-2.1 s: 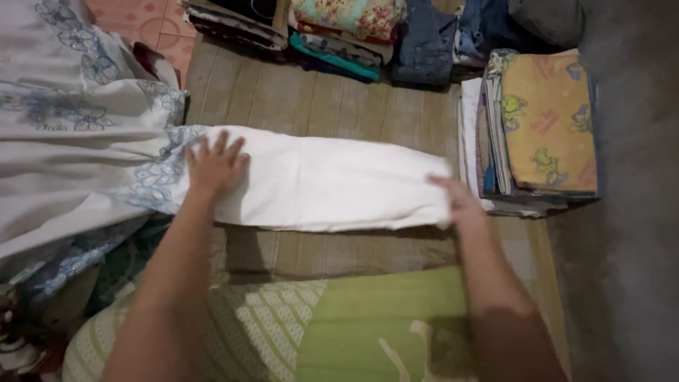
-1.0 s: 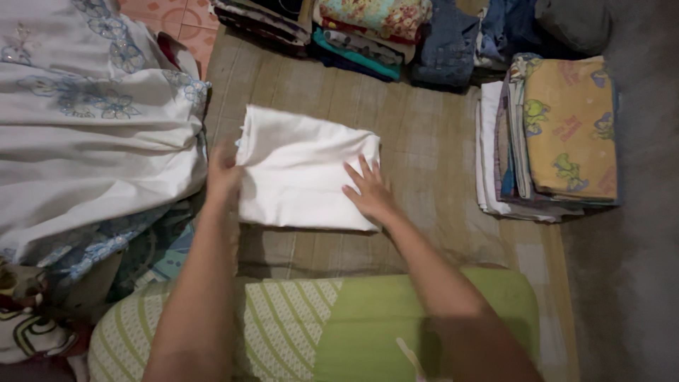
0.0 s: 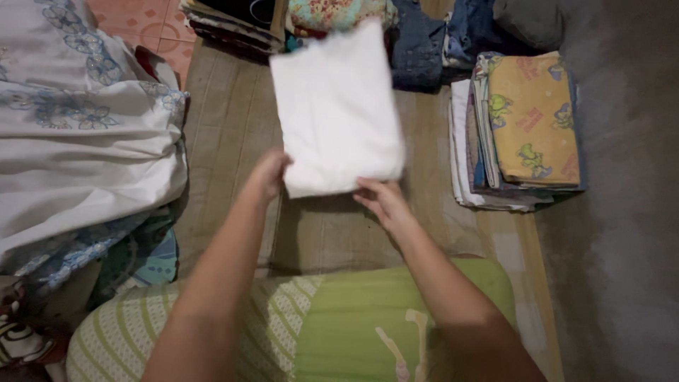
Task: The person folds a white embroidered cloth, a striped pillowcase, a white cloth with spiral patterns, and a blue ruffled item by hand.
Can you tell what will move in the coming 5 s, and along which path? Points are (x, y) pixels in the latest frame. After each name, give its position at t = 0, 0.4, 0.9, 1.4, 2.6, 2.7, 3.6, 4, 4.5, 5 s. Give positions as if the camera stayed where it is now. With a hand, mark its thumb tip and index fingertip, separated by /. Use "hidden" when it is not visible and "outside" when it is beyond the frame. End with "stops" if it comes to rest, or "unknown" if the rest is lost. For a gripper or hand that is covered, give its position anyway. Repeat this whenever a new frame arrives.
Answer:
white cloth with blue scalloped trim: (337, 111) (334, 147) (331, 148) (326, 157) (530, 111) (534, 110) (553, 108) stops
white cloth with blue floral embroidery: (85, 138) (85, 138) (85, 138) (85, 138) (85, 138) (85, 138) outside outside (144, 156) (162, 167)
left hand: (293, 157)/(296, 149) (302, 189)/(292, 192) (293, 195)/(290, 196) (300, 190)/(293, 184) (480, 168)/(476, 133) (461, 164)/(455, 132) (133, 160)/(120, 147) (309, 149)/(304, 124) (178, 170)/(169, 142) (256, 148)/(248, 138)
right hand: (363, 180)/(373, 167) (387, 180)/(381, 189) (389, 181)/(388, 184) (358, 188)/(356, 183) (533, 142)/(554, 114) (525, 137)/(551, 106) (204, 206)/(206, 165) (233, 143)/(227, 139) (464, 80)/(440, 77) (391, 134)/(353, 147)

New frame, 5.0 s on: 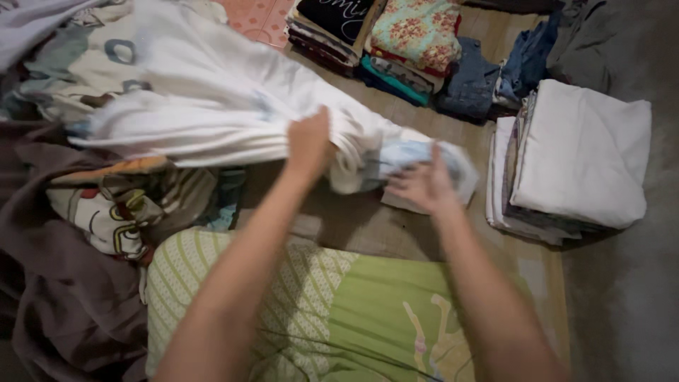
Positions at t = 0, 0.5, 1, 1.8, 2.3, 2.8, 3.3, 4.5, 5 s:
white cloth with blue floral embroidery: (276, 117) (327, 154) (362, 167) (386, 180) (396, 166) (347, 132) (404, 188) (389, 168) (344, 138)
left hand: (328, 131)/(326, 121) (395, 172)/(407, 153) (375, 177)/(377, 156) (378, 180)/(379, 171) (301, 138)/(301, 134) outside (397, 175)/(389, 153) (363, 104)/(372, 76) (213, 51)/(202, 25)
right hand: (438, 144)/(400, 153) (482, 140)/(468, 130) (429, 177)/(424, 160) (389, 199)/(391, 167) (538, 130)/(525, 124) (498, 182)/(502, 165) (405, 169)/(403, 158) (372, 170)/(385, 141) (418, 200)/(426, 187)

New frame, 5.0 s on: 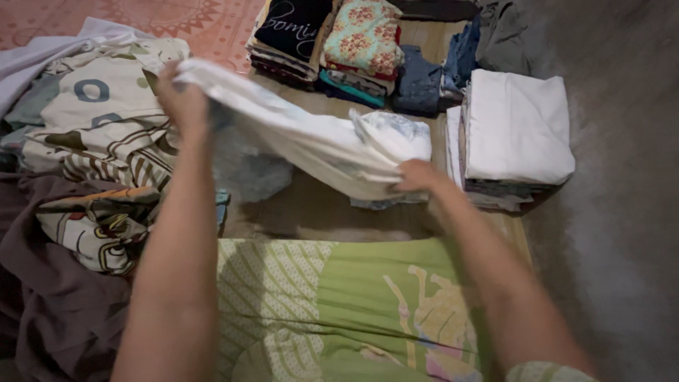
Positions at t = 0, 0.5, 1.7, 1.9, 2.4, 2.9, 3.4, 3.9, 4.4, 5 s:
white cloth with blue floral embroidery: (313, 143) (345, 158) (342, 140) (336, 107) (358, 160) (367, 164) (345, 170) (343, 171) (343, 171) (359, 168)
left hand: (188, 83)/(177, 63) (299, 142)/(286, 104) (299, 84)/(301, 62) (256, 60)/(253, 24) (177, 115)/(174, 112) (320, 117)/(323, 104) (327, 195)/(332, 180) (325, 207)/(318, 206) (336, 162)/(339, 151) (356, 127)/(342, 111)
right hand: (389, 190)/(396, 178) (398, 136)/(402, 115) (386, 161)/(393, 147) unknown

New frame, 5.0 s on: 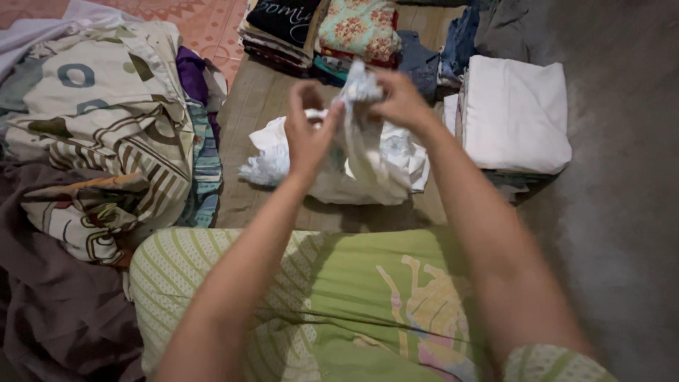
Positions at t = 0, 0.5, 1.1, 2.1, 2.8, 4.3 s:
white cloth with blue floral embroidery: (350, 154) (353, 116) (356, 118) (336, 167) (332, 166) (347, 164)
left hand: (346, 111)/(331, 94) (287, 116)/(287, 116) (163, 135)/(153, 139) (239, 145)/(232, 125) (388, 130)/(396, 132) (410, 132)/(423, 117)
right hand: (364, 110)/(355, 89) outside (592, 4)/outside (447, 116)/(449, 113) (414, 158)/(419, 124) (431, 135)/(428, 80)

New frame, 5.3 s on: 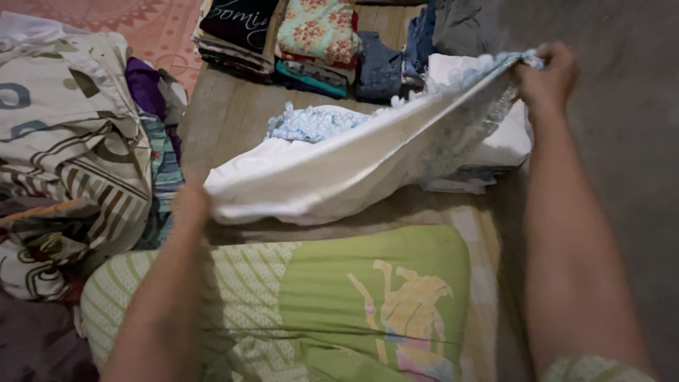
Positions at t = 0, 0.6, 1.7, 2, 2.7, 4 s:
white cloth with blue floral embroidery: (350, 159) (328, 160) (334, 167) (321, 163) (320, 164) (362, 140)
left hand: (204, 189)/(195, 180) (137, 138)/(148, 138) (155, 157)/(152, 152) (103, 128)/(100, 126) (324, 80)/(314, 55) (269, 156)/(275, 146)
right hand: (520, 69)/(535, 62) (531, 94)/(538, 85) (532, 107)/(535, 99) (515, 114)/(534, 106) (338, 97)/(326, 66) (434, 49)/(439, 38)

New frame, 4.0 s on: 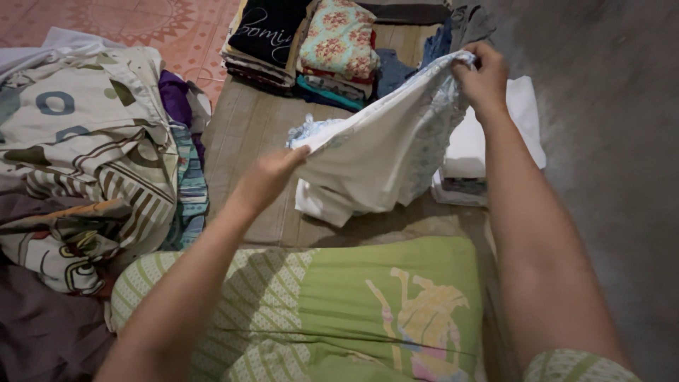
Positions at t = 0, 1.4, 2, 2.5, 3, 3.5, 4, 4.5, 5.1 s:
white cloth with blue floral embroidery: (382, 149) (323, 176) (302, 188) (307, 183) (310, 188) (310, 192) (304, 193) (302, 190) (299, 186)
left hand: (294, 161)/(300, 151) (287, 89)/(288, 95) (310, 168)/(309, 167) (258, 183)/(252, 178) (244, 181)/(223, 172) (234, 167)/(224, 158) (276, 178)/(278, 166) (269, 179)/(279, 163) (274, 143)/(271, 137)
right hand: (454, 65)/(458, 56) (350, 81)/(348, 67) (321, 160)/(316, 145) (305, 210)/(301, 208) (310, 188)/(303, 185) (302, 182)/(295, 178) (301, 177)/(288, 167) (299, 168)/(298, 162) (304, 163)/(289, 150)

